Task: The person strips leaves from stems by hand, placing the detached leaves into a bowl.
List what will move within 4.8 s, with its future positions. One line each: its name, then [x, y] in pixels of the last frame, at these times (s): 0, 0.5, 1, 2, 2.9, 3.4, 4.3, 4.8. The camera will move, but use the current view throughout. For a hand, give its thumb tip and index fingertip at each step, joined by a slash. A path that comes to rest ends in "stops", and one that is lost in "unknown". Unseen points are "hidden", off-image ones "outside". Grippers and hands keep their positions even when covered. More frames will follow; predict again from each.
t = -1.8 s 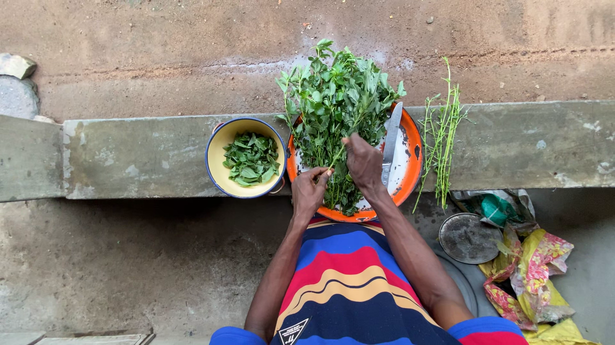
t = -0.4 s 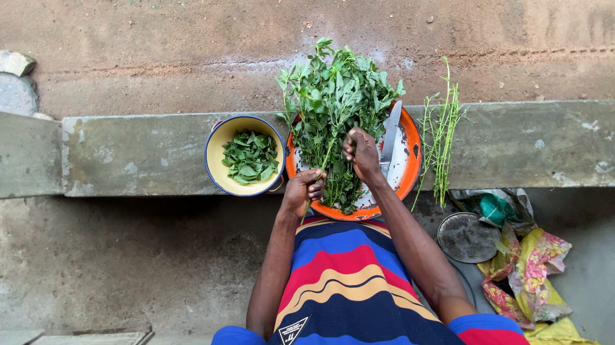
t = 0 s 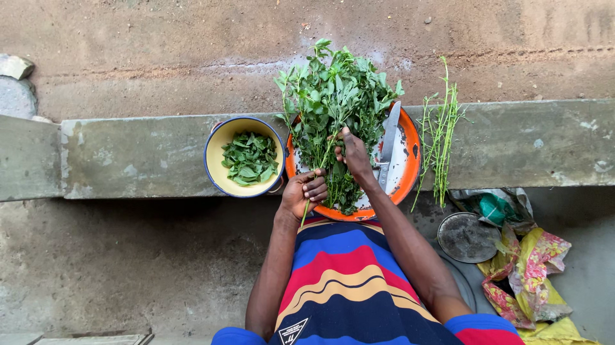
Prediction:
leafy green stem: [332, 142] [332, 143] [331, 144] [358, 129] [348, 140] [351, 133] [356, 137] [346, 142]
left hand: [314, 170]/[316, 173] [316, 170]/[316, 173] [316, 171]/[319, 174] [320, 179]/[324, 184] [332, 162]/[333, 156] [333, 159]/[340, 155] [338, 162]/[350, 166] [328, 168]/[328, 161]
right hand: [347, 132]/[337, 143] [357, 127]/[351, 142] [346, 141]/[335, 150] [359, 140]/[357, 149] [338, 145]/[342, 154] [365, 134]/[359, 143] [367, 138]/[362, 149] [373, 145]/[361, 154]

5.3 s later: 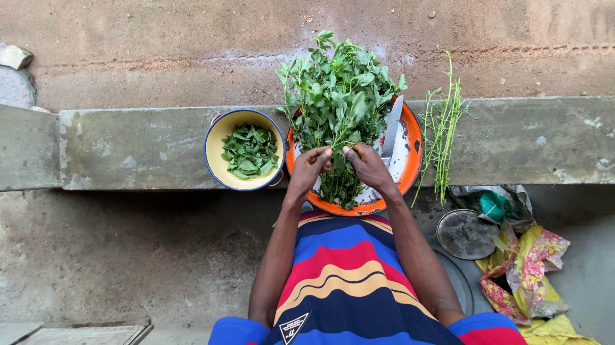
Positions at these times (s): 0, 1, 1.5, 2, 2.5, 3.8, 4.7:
leafy green stem: [340, 134] [342, 134] [350, 138] [355, 139] [349, 140] [352, 134] [346, 137]
left hand: [330, 153]/[332, 147] [332, 152]/[332, 156] [341, 152]/[341, 147] [343, 151]/[345, 145] [340, 155]/[339, 145] [344, 151]/[346, 146] [333, 152]/[328, 148]
right hand: [345, 149]/[351, 161] [345, 147]/[354, 151] [354, 143]/[350, 153] [371, 149]/[360, 156] [359, 148]/[357, 157] [348, 145]/[352, 148] [364, 151]/[355, 157]

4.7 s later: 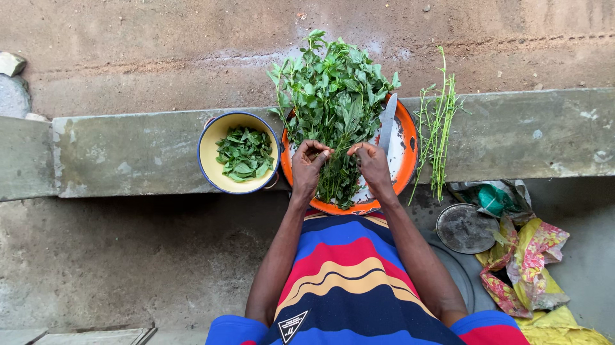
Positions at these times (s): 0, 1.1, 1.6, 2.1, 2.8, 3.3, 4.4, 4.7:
left hand: [327, 152]/[322, 148] [332, 163]/[335, 154] [330, 157]/[328, 146] [322, 152]/[323, 145] [328, 140]/[325, 139] [337, 147]/[335, 142] [335, 149]/[327, 133] [335, 150]/[334, 142]
right hand: [359, 150]/[350, 157] [358, 147]/[355, 152] [337, 147]/[337, 165] [360, 147]/[360, 154] [355, 136]/[352, 152] [342, 141]/[346, 142] [359, 142]/[348, 144] [352, 141]/[348, 146]

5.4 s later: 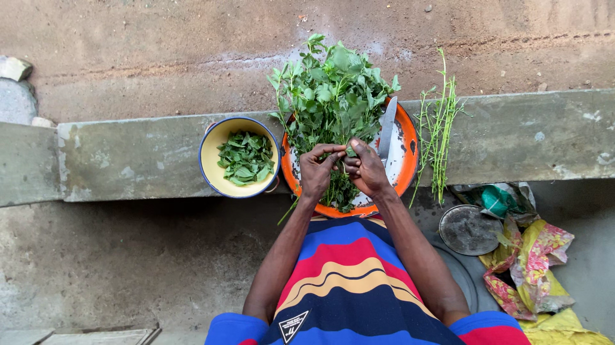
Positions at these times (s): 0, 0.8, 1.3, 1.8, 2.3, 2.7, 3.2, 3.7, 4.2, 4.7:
leafy green stem: [343, 136] [342, 137] [345, 146] [330, 143] [331, 144] [334, 142] [333, 141] [328, 140] [331, 138] [333, 138]
left hand: [338, 154]/[342, 147] [335, 153]/[335, 146] [338, 157]/[338, 152] [324, 156]/[319, 148] [329, 158]/[321, 143] [332, 156]/[323, 145] [331, 155]/[324, 144] [328, 153]/[320, 139] [329, 149]/[327, 145] [331, 151]/[331, 144]
right hand: [355, 142]/[353, 150] [355, 146]/[352, 158] [345, 151]/[348, 158] [368, 150]/[364, 157] [370, 143]/[367, 162] [334, 153]/[344, 148] [336, 154]/[340, 149] [365, 140]/[366, 155] [346, 141]/[342, 135] [340, 146]/[342, 143]

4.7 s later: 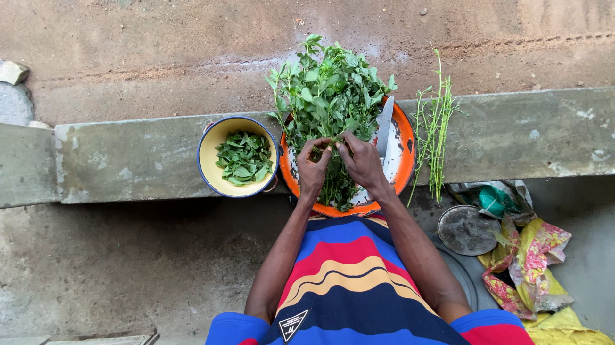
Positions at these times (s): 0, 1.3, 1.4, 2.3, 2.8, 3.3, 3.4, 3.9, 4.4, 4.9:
left hand: [330, 149]/[330, 142] [331, 149]/[330, 145] [327, 146]/[329, 141] [330, 150]/[326, 139] [330, 148]/[328, 139] [329, 147]/[323, 135] [327, 147]/[322, 135] [330, 150]/[325, 137] [319, 143]/[318, 130] [319, 146]/[320, 136]
right hand: [339, 143]/[341, 141] [337, 144]/[341, 154] [340, 141]/[338, 153] [350, 142]/[343, 143] [364, 137]/[360, 144] [353, 158]/[353, 168] [347, 156]/[343, 164] [335, 143]/[336, 147] [347, 141]/[341, 140] [345, 133]/[339, 143]

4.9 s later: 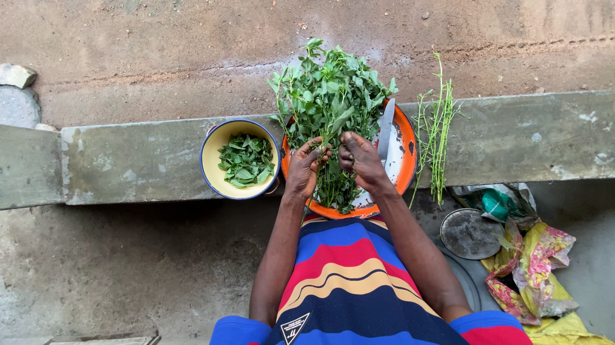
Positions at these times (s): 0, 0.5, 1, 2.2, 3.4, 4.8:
leafy green stem: [326, 140] [321, 144] [322, 150] [349, 156] [323, 149] [328, 145]
left hand: [320, 147]/[321, 138] [316, 151]/[317, 141] [318, 157]/[318, 147] [346, 166]/[347, 156] [322, 159]/[323, 156] [326, 156]/[327, 153]
right hand: [346, 135]/[340, 144] [350, 146]/[335, 145] [356, 141]/[349, 152] [368, 136]/[361, 144] [380, 131]/[377, 148] [333, 146]/[331, 155]

